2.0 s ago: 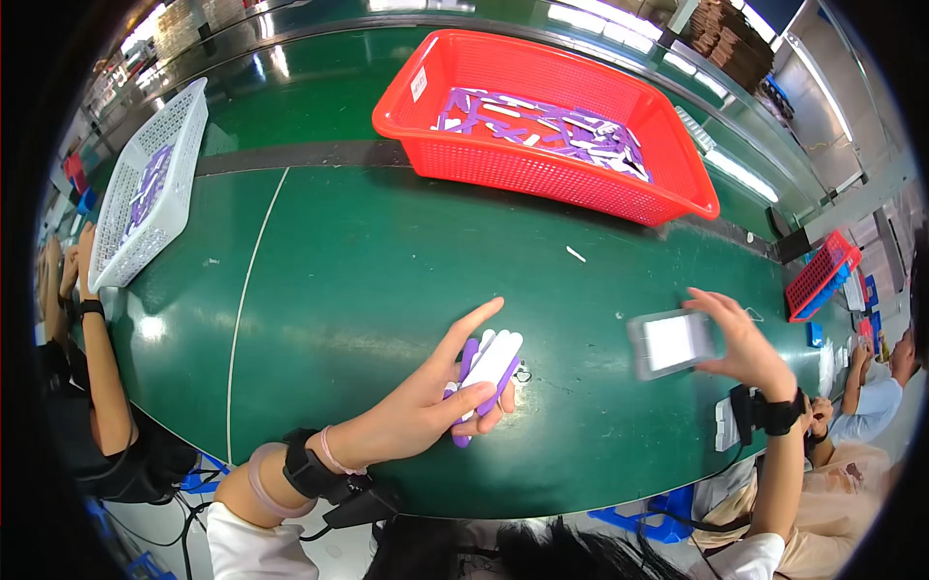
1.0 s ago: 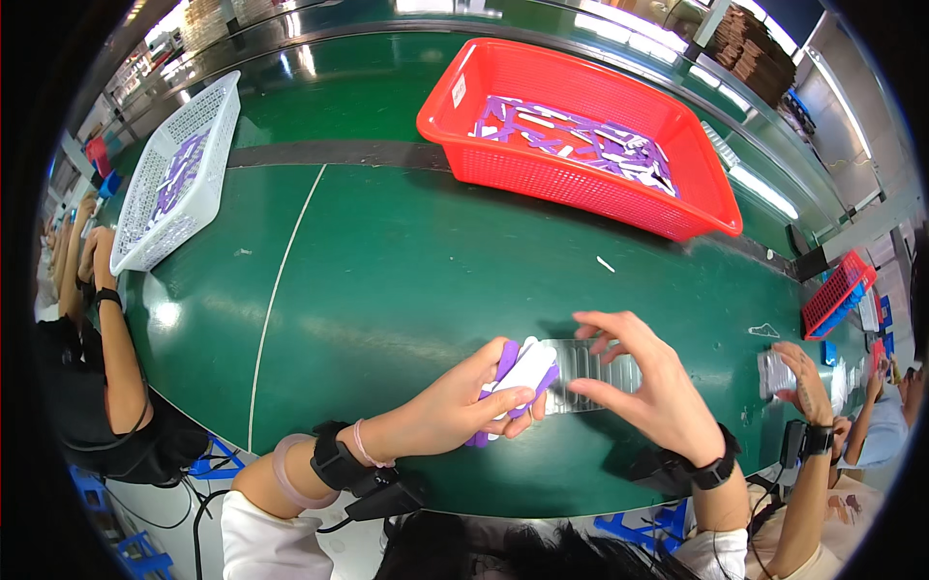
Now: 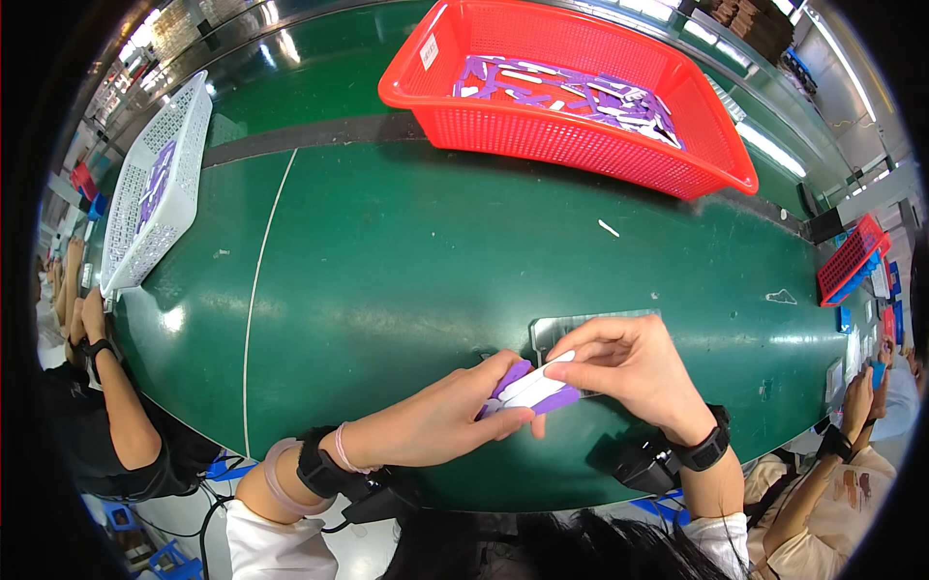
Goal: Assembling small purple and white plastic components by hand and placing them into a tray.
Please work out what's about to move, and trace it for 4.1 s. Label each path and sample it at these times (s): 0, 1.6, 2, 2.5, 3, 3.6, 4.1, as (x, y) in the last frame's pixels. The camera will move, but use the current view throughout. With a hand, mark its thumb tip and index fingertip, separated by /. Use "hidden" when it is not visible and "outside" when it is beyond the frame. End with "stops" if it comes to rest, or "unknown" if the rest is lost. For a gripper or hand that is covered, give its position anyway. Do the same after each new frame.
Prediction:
bunch of purple and white sticks: (531, 389) (485, 371) (499, 365) (505, 355) (484, 341) (509, 357) (515, 378)
left hand: (531, 412)/(527, 392) (514, 354)/(537, 337) (522, 364)/(534, 355) (529, 365)/(537, 354) (502, 338)/(514, 340) (526, 371)/(528, 362) (544, 382)/(552, 384)
right hand: (556, 369)/(551, 358) (601, 417)/(586, 339) (585, 385)/(591, 306) (562, 347)/(572, 324) (565, 412)/(553, 374) (574, 404)/(560, 359) (559, 375)/(556, 351)

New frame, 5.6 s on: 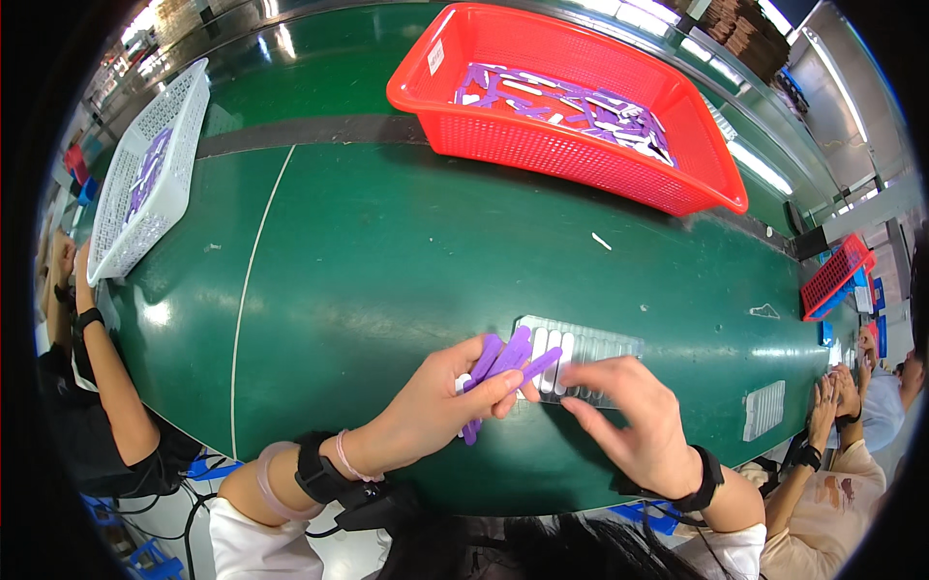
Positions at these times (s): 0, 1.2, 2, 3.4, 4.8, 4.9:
bunch of purple and white sticks: (501, 368) (503, 377) (506, 388) (504, 380) (494, 379) (490, 376)
left hand: (519, 378)/(524, 381) (528, 389)/(529, 387) (533, 400)/(535, 399) (526, 390)/(535, 378) (519, 383)/(531, 368) (515, 375)/(530, 352)
right hand: (574, 411)/(568, 381) (561, 391)/(556, 371) (573, 406)/(562, 375) (623, 366)/(628, 355) (616, 425)/(630, 352) (626, 408)/(640, 317)

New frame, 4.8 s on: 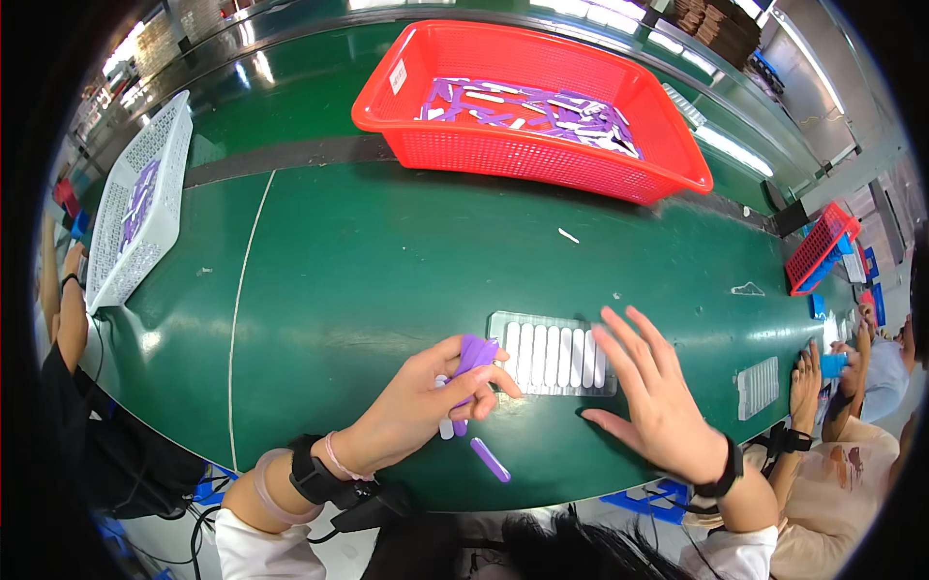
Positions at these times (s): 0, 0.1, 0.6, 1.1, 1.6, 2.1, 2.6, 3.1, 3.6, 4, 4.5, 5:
clear plastic slotted tray: (553, 355) (562, 355) (735, 299) (735, 299) (735, 299) hidden hidden hidden hidden hidden hidden hidden
clear plastic slotted tray: (758, 387) (758, 387) (758, 387) (612, 367) (554, 349) stops
bunch of purple and white sticks: (470, 370) (467, 367) (452, 360) (466, 359) (461, 353) (466, 345) (454, 352) (476, 359) (477, 359) (488, 367) (495, 362) (486, 354)
left hand: (493, 371)/(507, 358) (489, 363)/(505, 342) (475, 352)/(489, 327) (485, 363)/(498, 354) (490, 351)/(491, 357) (479, 343)/(491, 348) (466, 336)/(484, 331) (491, 364)/(500, 362) (486, 358)/(508, 336) (496, 369)/(519, 362) (499, 372)/(519, 355) (490, 359)/(513, 349)
right hand: (601, 409)/(603, 334) (610, 392)/(610, 299) (776, 390)/(757, 335) (630, 405)/(617, 326) (538, 338)/(532, 327) (531, 404)/(525, 374) (544, 384)/(539, 361) (530, 356)/(526, 343) (558, 400)/(542, 373) (568, 335)/(566, 327) (558, 349)/(557, 304) (592, 379)/(581, 354)

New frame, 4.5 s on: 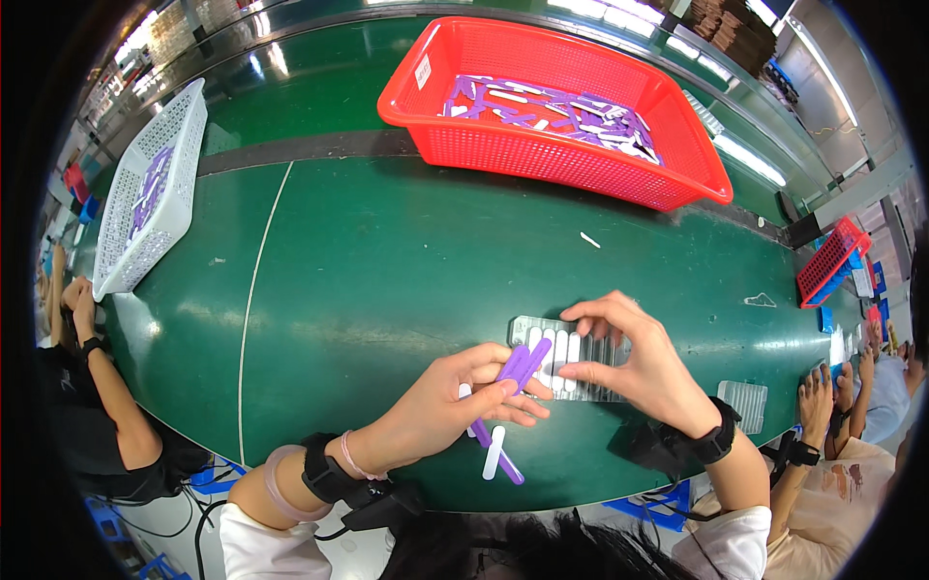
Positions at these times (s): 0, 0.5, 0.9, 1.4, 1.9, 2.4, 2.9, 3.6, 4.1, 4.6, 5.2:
clear plastic slotted tray: (572, 360) (572, 360) (572, 360) (572, 360) (572, 360) (572, 360) (572, 360) (572, 360) (704, 326) (775, 321) hidden
clear plastic slotted tray: (742, 406) (742, 406) (742, 406) (742, 406) (742, 406) (742, 406) (742, 406) (742, 406) (742, 406) (740, 408) (538, 371)
bunch of purple and white sticks: (515, 370) (505, 361) (533, 380) (518, 371) (490, 417) (490, 384) (530, 415) hidden hidden hidden hidden
left hand: (519, 380)/(539, 363) (510, 367)/(532, 357) (525, 389)/(545, 389) (516, 376)/(541, 365) (531, 418)/(558, 412) (507, 391)/(529, 339) (538, 434)/(569, 398) (530, 424)/(556, 367) (535, 427)/(563, 400) (466, 461)/(496, 450) (476, 472)/(475, 469)
right hand: (576, 358)/(578, 313) (608, 389)/(599, 364) (568, 393)/(562, 353) (624, 400)/(614, 365) (582, 398)/(572, 376) (610, 418)/(608, 392) (547, 425)/(531, 394) (622, 426)/(620, 392) (733, 360)/(730, 281) (757, 439)/(762, 376) (596, 393)/(578, 310)

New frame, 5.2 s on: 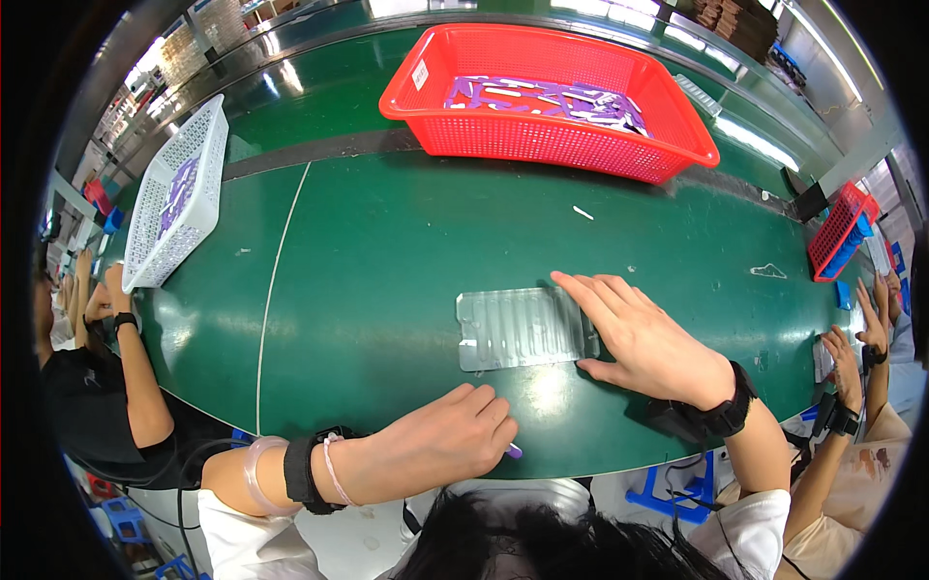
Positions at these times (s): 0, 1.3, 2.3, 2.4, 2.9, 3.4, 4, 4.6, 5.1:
clear plastic slotted tray: (525, 328) (560, 334) (560, 334) (560, 334) (560, 334) (560, 334) (560, 334) (564, 339) (549, 338)
purple and white plastic stick: (512, 449) (482, 330) (510, 356) (510, 354) (508, 326) (501, 321) (564, 310) (555, 324) (547, 336)
left hand: (476, 440)/(473, 435) (483, 322)/(494, 318) (502, 350)/(523, 339) (503, 353)/(524, 341) (499, 339)/(508, 322) (489, 330)/(503, 314) (496, 332)/(525, 349) (497, 193)/(518, 190) (493, 134)/(490, 121)
right hand: (594, 360)/(566, 273) (571, 297)/(551, 278) (544, 339)/(537, 320) (544, 345)/(540, 327) (573, 302)/(554, 291) (570, 394)/(545, 363) (564, 314)/(566, 291) (597, 381)/(581, 277) (581, 375)/(569, 275)

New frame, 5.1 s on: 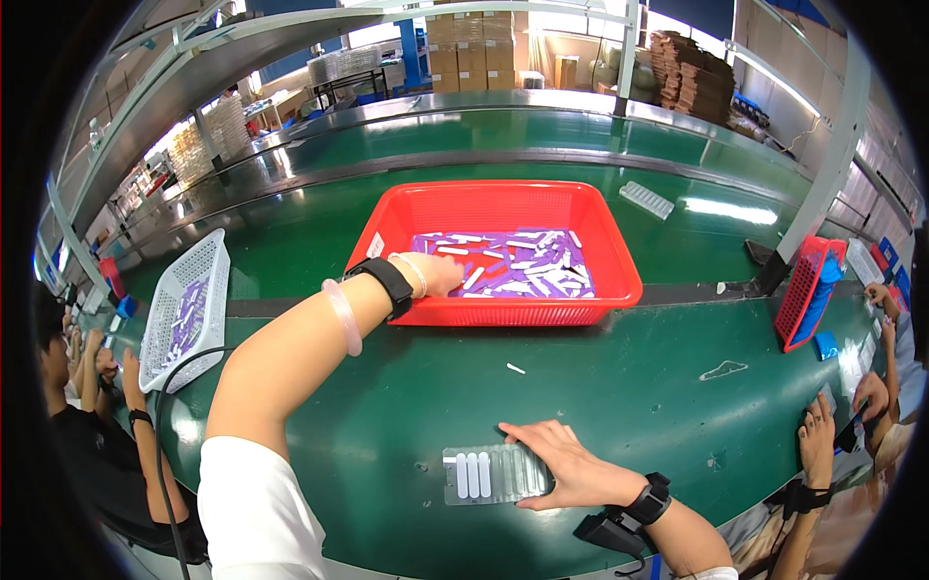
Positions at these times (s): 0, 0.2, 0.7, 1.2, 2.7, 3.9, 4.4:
clear plastic slotted tray: (496, 473) (495, 474) (492, 474) (530, 468) stops
bunch of purple and white sticks: hidden hidden (443, 239) (496, 472) (465, 484) stops
left hand: (447, 291)/(447, 276) (457, 303)/(454, 299) (446, 246)/(448, 243) (503, 489)/(512, 484) (468, 488)/(485, 474) (465, 491)/(483, 481) (462, 489)/(485, 473)
right hand: (524, 502)/(504, 424) (520, 503)/(503, 424) (521, 502)/(503, 424) (534, 453)/(525, 410) (486, 489)/(481, 467) (505, 491)/(497, 460) (491, 493)/(489, 481)

